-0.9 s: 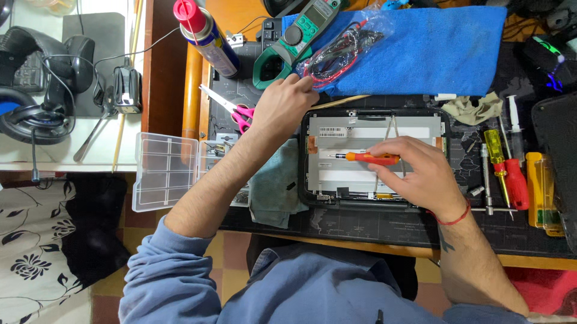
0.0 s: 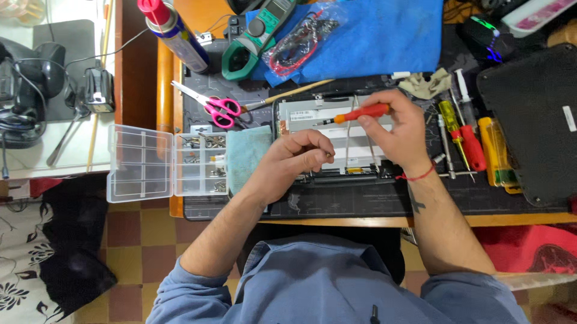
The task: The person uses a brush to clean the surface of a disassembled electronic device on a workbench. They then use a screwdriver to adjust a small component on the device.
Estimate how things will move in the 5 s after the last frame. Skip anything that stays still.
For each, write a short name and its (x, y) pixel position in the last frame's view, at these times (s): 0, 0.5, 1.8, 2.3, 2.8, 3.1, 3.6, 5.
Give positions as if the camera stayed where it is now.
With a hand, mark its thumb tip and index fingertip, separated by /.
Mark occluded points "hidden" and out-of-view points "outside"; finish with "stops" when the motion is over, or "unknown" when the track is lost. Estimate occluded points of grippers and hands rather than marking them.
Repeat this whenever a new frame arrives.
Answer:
orange precision screwdriver: (359, 114) (360, 108) (383, 127) (378, 126) (371, 133) (367, 133) (365, 134) (373, 133)
tiny dark component: (330, 155) (351, 174) (369, 146) (369, 146) (371, 143) (378, 144) (381, 149) (377, 142)
left hand: (327, 154)/(333, 150) (349, 172)/(351, 167) (369, 150)/(367, 139) (366, 148)/(365, 139) (367, 144)/(363, 137) (371, 144)/(373, 137) (382, 154)/(379, 143) (373, 141)/(375, 140)
right hand: (359, 116)/(365, 103) (366, 111)/(372, 98) (393, 130)/(405, 124) (384, 129)/(397, 123) (382, 137)/(379, 130) (378, 138)/(378, 132) (373, 142)/(376, 137) (378, 135)/(378, 140)

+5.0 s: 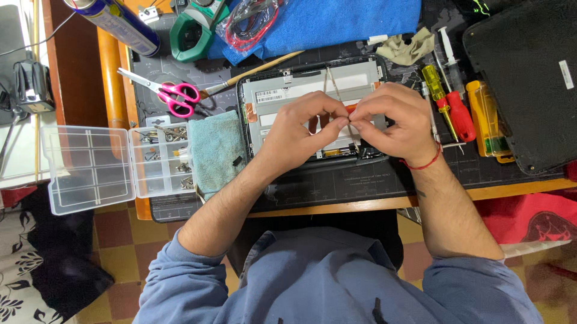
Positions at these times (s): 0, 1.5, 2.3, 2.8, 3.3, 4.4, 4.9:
orange precision screwdriver: (350, 108) (350, 108) (350, 108) (345, 110) (340, 112) (392, 90) (398, 84)
tiny dark component: (349, 121) hidden (210, 160) (212, 162) hidden hidden hidden
left hand: (345, 119)/(347, 117) (216, 158)/(223, 152) (197, 186)/(202, 183) (197, 185)/(206, 182) (235, 160)/(246, 151) (268, 113)/(240, 93) (240, 113)/(219, 86)
right hand: (351, 112)/(351, 117) (305, 134)/(307, 131) (213, 153)/(222, 155) (275, 126)/(273, 127) (339, 118)/(342, 110) (393, 96)/(392, 94) (405, 87)/(397, 87)

